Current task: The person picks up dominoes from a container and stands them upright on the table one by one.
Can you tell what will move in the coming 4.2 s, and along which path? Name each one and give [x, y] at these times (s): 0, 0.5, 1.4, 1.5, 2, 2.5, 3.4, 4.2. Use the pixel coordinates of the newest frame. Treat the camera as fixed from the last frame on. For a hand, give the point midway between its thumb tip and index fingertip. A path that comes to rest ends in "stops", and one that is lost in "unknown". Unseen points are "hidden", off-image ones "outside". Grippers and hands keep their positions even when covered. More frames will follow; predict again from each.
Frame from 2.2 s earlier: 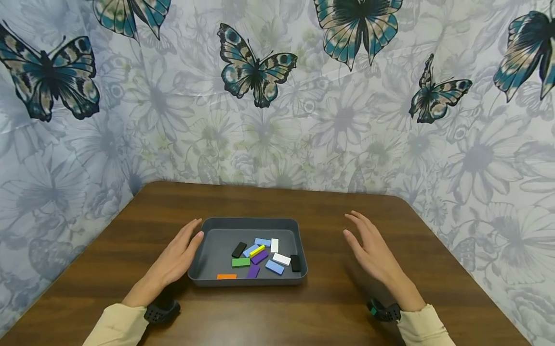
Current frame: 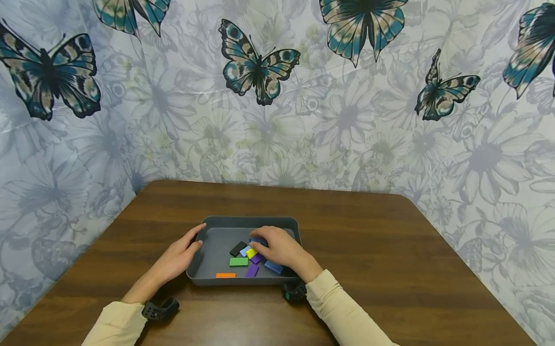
light blue domino: [245, 251] [248, 252] [250, 254] [250, 253] [250, 248] [251, 240] [265, 230] [296, 210]
right hand: [247, 243] [244, 255] [245, 256] [245, 256] [246, 251] [249, 243] [264, 230] [297, 207]

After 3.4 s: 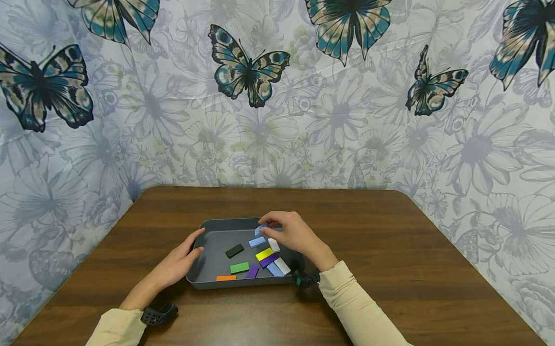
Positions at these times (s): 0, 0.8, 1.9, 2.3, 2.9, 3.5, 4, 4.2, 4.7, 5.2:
light blue domino: [260, 231] [290, 209] [314, 219] [316, 222] stops
right hand: [259, 230] [292, 206] [312, 214] [313, 218] [314, 221] [312, 229] [312, 229] [312, 225] [313, 206] [294, 211]

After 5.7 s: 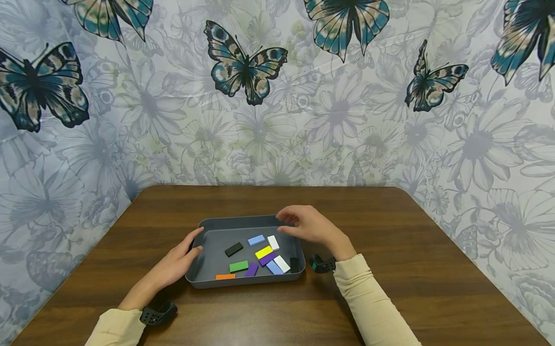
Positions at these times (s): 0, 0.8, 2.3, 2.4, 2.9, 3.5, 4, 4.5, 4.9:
white domino: [273, 242] [273, 244] [272, 243] [272, 243] [272, 241] [271, 232] [276, 221] [287, 211] [297, 207]
right hand: [278, 228] [268, 249] [266, 245] [266, 245] [267, 241] [268, 233] [275, 225] [285, 215] [296, 210]

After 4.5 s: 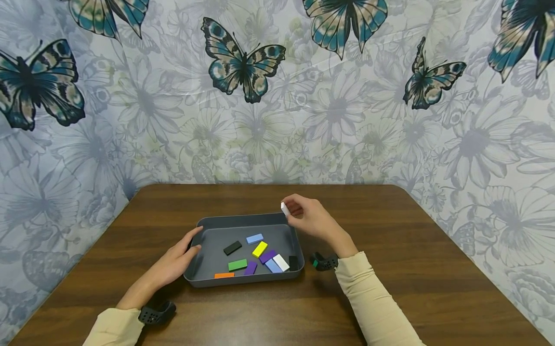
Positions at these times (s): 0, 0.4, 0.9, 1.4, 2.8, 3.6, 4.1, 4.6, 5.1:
white domino: [285, 210] [296, 205] [309, 201] [320, 202] [321, 221] stops
right hand: [284, 213] [294, 208] [309, 204] [319, 205] [320, 225] [320, 210] [316, 200] [305, 202] [291, 213]

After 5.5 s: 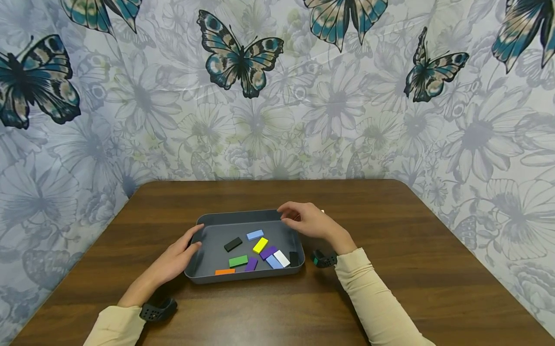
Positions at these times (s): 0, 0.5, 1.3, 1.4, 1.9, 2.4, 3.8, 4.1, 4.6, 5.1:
right hand: [280, 219] [273, 229] [266, 239] [265, 240] [263, 244] [258, 250] [259, 251] [258, 252] [258, 246] [259, 241]

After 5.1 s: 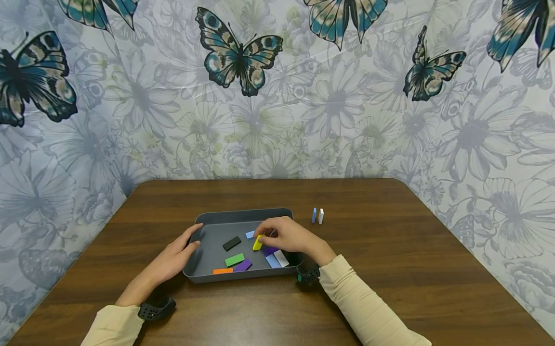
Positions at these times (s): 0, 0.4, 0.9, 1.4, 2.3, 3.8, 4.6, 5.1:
yellow domino: [258, 242] [258, 241] [259, 241] [259, 240] [265, 232] [286, 210] [301, 203] [308, 200]
right hand: [258, 241] [258, 240] [258, 244] [258, 241] [265, 232] [291, 211] [301, 201] [308, 197]

